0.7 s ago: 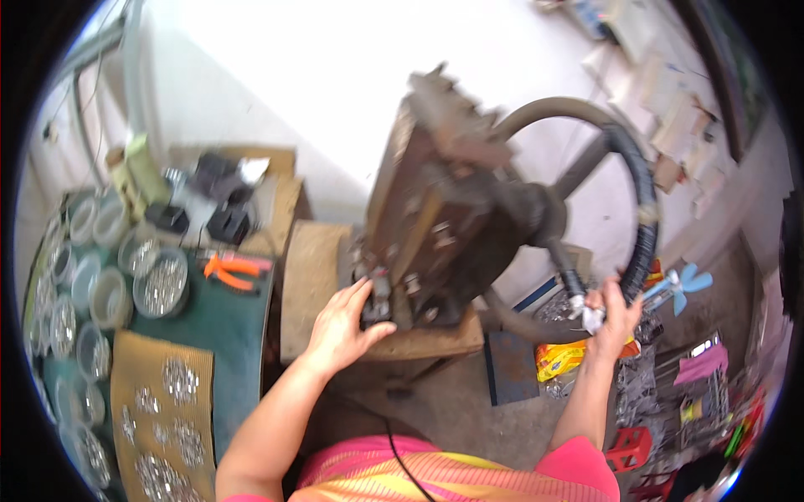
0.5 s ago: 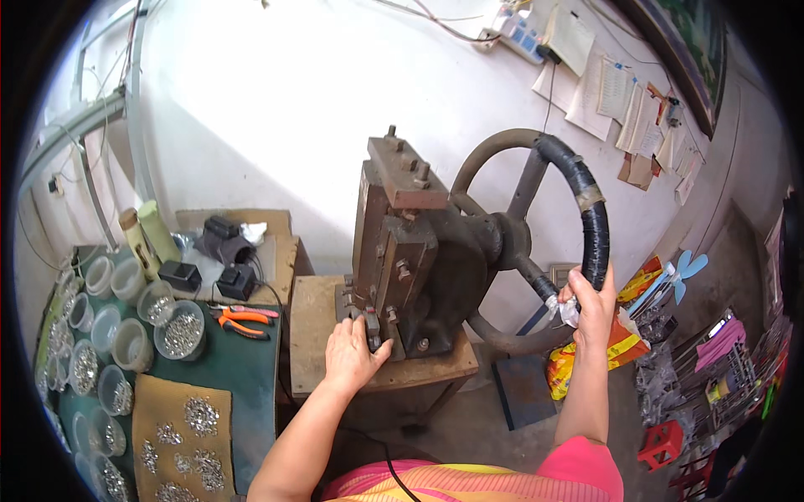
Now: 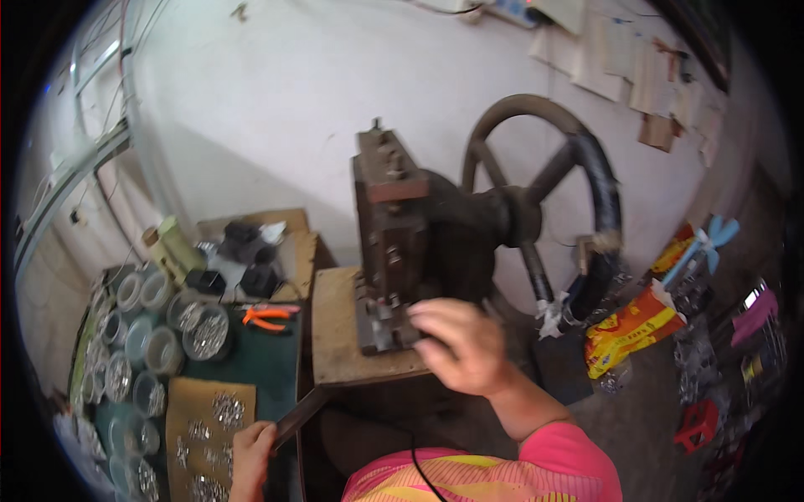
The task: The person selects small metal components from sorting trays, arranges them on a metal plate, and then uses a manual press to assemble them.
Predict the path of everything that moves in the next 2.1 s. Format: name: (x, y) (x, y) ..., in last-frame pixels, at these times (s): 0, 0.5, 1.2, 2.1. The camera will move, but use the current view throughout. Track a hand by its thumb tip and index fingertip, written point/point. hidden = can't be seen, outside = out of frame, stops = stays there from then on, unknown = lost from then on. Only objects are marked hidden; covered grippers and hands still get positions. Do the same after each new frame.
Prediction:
long hinged metal mold plate: (297, 418) outside (280, 493) outside
left hand: (274, 427)/(281, 428) outside (294, 491)/(267, 490) outside
right hand: (421, 345)/(424, 321) (287, 445)/(272, 443) (283, 475)/(265, 469) (301, 476)/(269, 471)

